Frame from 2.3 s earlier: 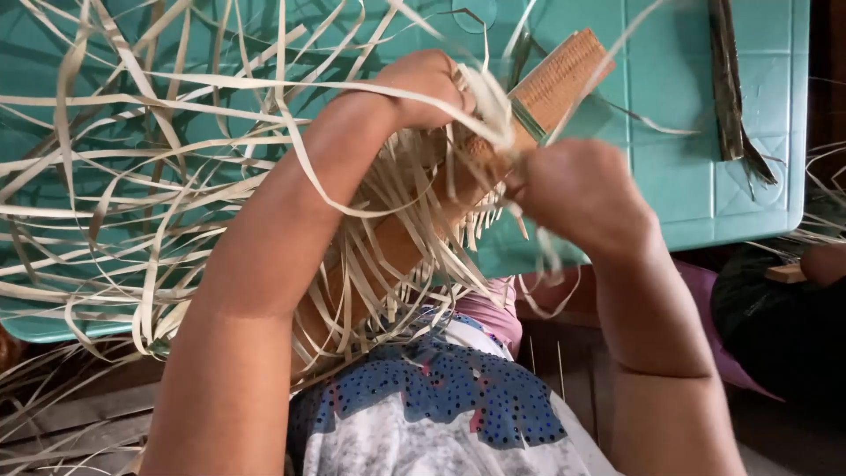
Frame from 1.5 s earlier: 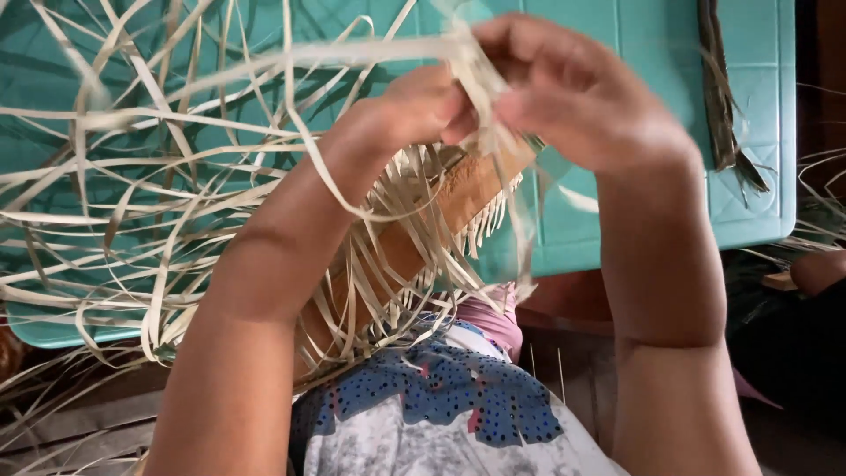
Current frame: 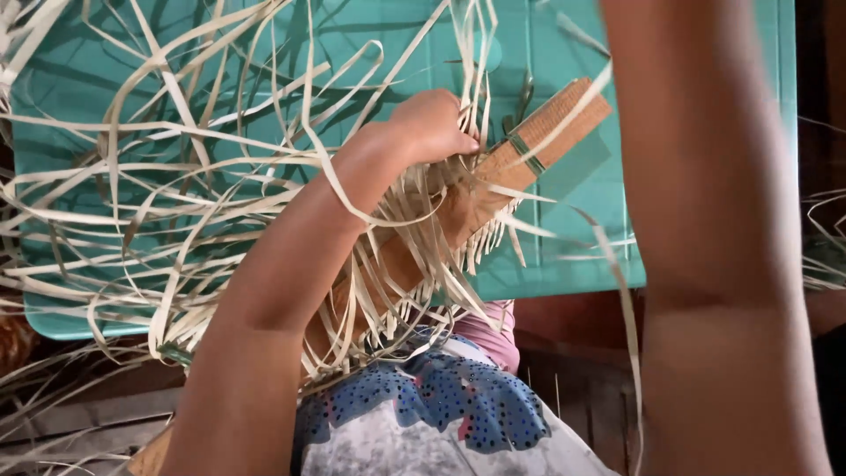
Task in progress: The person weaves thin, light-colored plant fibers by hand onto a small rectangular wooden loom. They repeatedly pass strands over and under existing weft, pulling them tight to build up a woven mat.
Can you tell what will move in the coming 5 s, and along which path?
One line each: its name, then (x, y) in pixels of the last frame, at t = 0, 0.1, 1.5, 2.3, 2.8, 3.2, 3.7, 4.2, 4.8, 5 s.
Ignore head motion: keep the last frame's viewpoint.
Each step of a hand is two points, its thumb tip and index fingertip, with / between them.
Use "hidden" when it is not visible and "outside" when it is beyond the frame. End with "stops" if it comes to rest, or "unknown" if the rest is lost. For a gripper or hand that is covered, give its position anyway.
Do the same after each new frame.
wooden loom bar with woven fiber mat: (416, 249) (418, 251) (422, 237) (436, 233) (429, 234) (424, 234) (424, 236) (437, 229) stops
bunch of pale fiber strips: (473, 73) (472, 77) (475, 81) (464, 54) (469, 111) (456, 69) stops
long pale weft strip: hidden hidden (492, 105) (511, 74) (491, 92) (441, 97) (453, 134) (494, 137) (480, 137) (477, 136)
left hand: (474, 148)/(452, 119) (476, 156)/(450, 144) (481, 121)/(456, 133) (494, 134)/(484, 125) (517, 61)/(496, 77) unknown

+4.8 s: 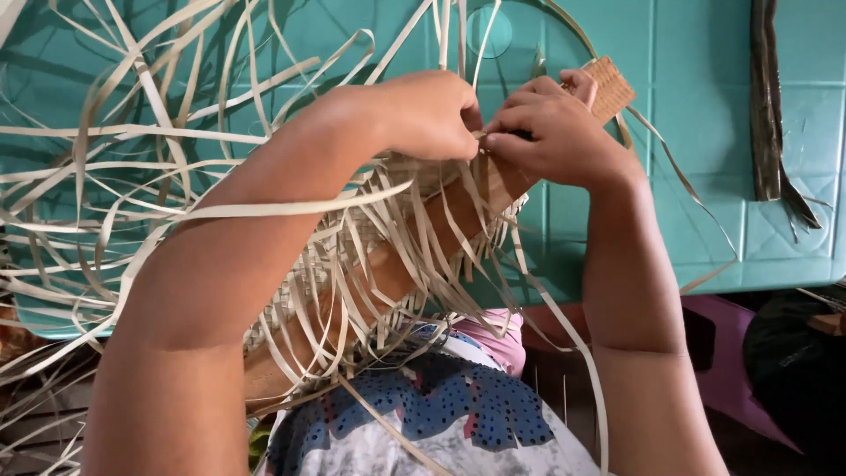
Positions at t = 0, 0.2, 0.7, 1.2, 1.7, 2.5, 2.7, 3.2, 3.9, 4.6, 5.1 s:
left hand: (464, 147)/(472, 143) (449, 141)/(451, 148) (464, 128)/(456, 132) (451, 129)/(460, 134) (462, 129)/(457, 134) (453, 125)/(457, 137) (453, 127)/(453, 136) (454, 128)/(451, 139) (452, 124)/(460, 154) (456, 133)/(459, 154) (454, 134)/(457, 158)
right hand: (490, 135)/(488, 147) (489, 136)/(490, 145) (490, 130)/(485, 143) (497, 135)/(490, 147) (495, 133)/(491, 143) (493, 133)/(498, 146) (493, 132)/(494, 144) (491, 133)/(498, 145) (495, 127)/(509, 148) (489, 121)/(498, 146) (489, 130)/(496, 141)

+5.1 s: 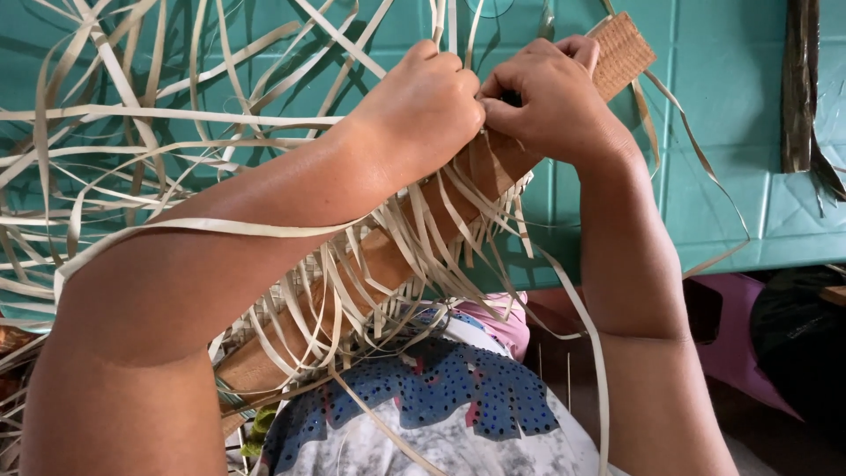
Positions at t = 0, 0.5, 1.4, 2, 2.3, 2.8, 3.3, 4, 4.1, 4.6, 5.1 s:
left hand: (449, 108)/(453, 135) (451, 109)/(456, 133) (479, 102)/(458, 104) (467, 89)/(469, 102) (453, 90)/(460, 108) (448, 99)/(453, 131) (451, 94)/(450, 127) (433, 101)/(393, 118) (427, 107)/(399, 123) (418, 95)/(392, 116) (416, 111)/(413, 128)
right hand: (486, 102)/(495, 115) (489, 99)/(497, 117) (494, 108)/(500, 121) (497, 117)/(511, 119) (503, 107)/(504, 117) (500, 101)/(514, 119) (490, 105)/(513, 122) (485, 98)/(489, 119) (485, 100)/(487, 117) (478, 97)/(489, 115) (478, 99)/(485, 117)

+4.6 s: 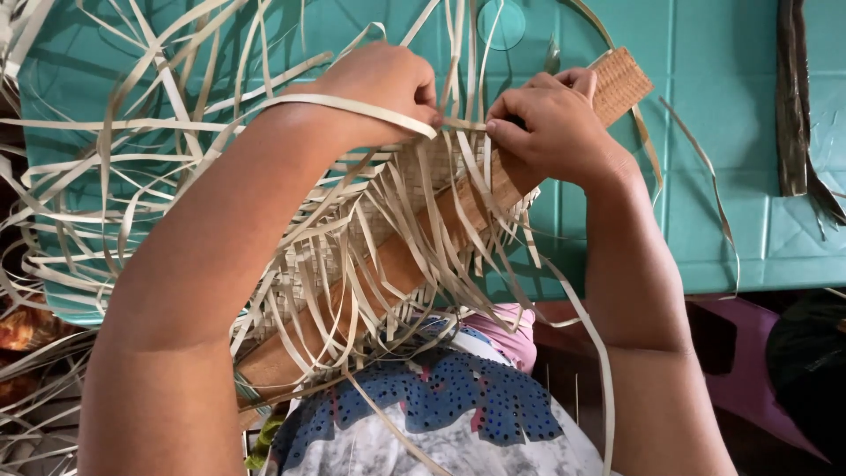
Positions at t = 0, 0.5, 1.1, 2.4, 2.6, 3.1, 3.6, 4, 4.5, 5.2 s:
wooden loom bar with woven fiber mat: (423, 241) (423, 241) (416, 245) (393, 260) (393, 261) (402, 255) (403, 252) stops
bunch of pale fiber strips: (464, 66) (464, 66) (464, 66) (430, 83) (426, 88) (447, 78) (451, 79) (452, 67) (451, 60) (459, 67)
long pale weft strip: (463, 124) (461, 128) (461, 127) (436, 133) (425, 133) (459, 133) (445, 133) (449, 132) hidden hidden
left hand: (436, 116)/(412, 133) (434, 129)/(431, 145) (426, 125)/(421, 142) (413, 121)/(415, 155) (423, 121)/(407, 155) (433, 123)/(415, 147) (423, 129)/(423, 150) (428, 128)/(419, 146) (451, 127)/(433, 134) (443, 122)/(440, 134)
right hand: (490, 119)/(500, 135) (490, 121)/(496, 137) (491, 118)/(496, 134) (411, 172)/(418, 166) (411, 174)/(424, 177) (474, 107)/(466, 105) (450, 161)/(462, 167) (460, 149)/(446, 127) (451, 107)/(460, 107) (445, 117)/(456, 121)

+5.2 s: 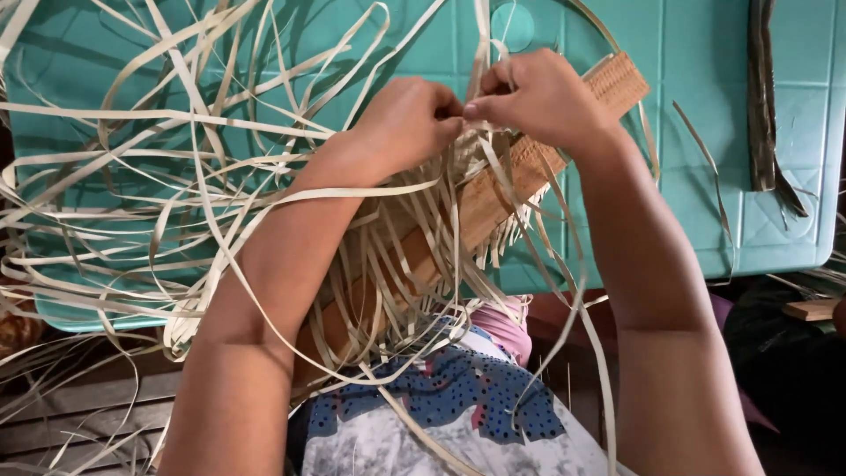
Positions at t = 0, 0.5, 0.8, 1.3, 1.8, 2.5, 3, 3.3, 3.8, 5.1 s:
bunch of pale fiber strips: (485, 63) (473, 102) (520, 131) (498, 83) (497, 56) (491, 35) (510, 80) (496, 95) (518, 79) (501, 40)
left hand: (463, 117)/(457, 129) (452, 122)/(451, 146) (459, 122)/(430, 129) (465, 117)/(449, 115) (485, 119)/(467, 134) (482, 125)/(441, 123) (481, 121)/(450, 120) (475, 118)/(449, 109) (476, 114)/(460, 112) (479, 112)/(452, 124)
right hand: (468, 111)/(478, 116) (474, 164)/(487, 157) (515, 148)/(517, 147) (496, 155)/(523, 167) (493, 99)/(495, 115) (479, 81)/(507, 88) (485, 151)/(494, 160) (505, 164)/(505, 170) (514, 144)/(508, 162) (582, 29)/(560, 39)

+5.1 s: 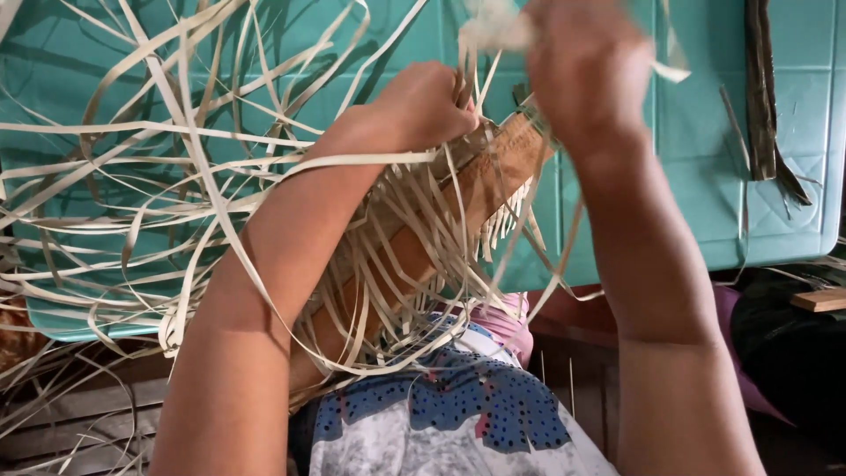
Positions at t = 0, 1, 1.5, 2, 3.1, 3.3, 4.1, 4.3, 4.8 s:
bunch of pale fiber strips: (486, 37) (502, 86) (510, 97) (515, 92) (539, 69) (515, 96) (495, 58) (480, 59) (545, 45)
left hand: (468, 111)/(439, 125) (476, 114)/(456, 123) (480, 120)/(467, 120) (487, 115)/(467, 120) (479, 109)/(455, 110) (477, 115)/(462, 117) (478, 123)/(448, 110) (466, 127)/(444, 100) (472, 116)/(449, 107)
right hand: (567, 23)/(546, 34) (480, 146)/(489, 137) (497, 164)/(515, 192) (497, 150)/(533, 191) (518, 119)/(512, 134) (502, 171)/(511, 187) (534, 35)/(526, 56) (553, 5)/(556, 22) (496, 202)/(507, 143)

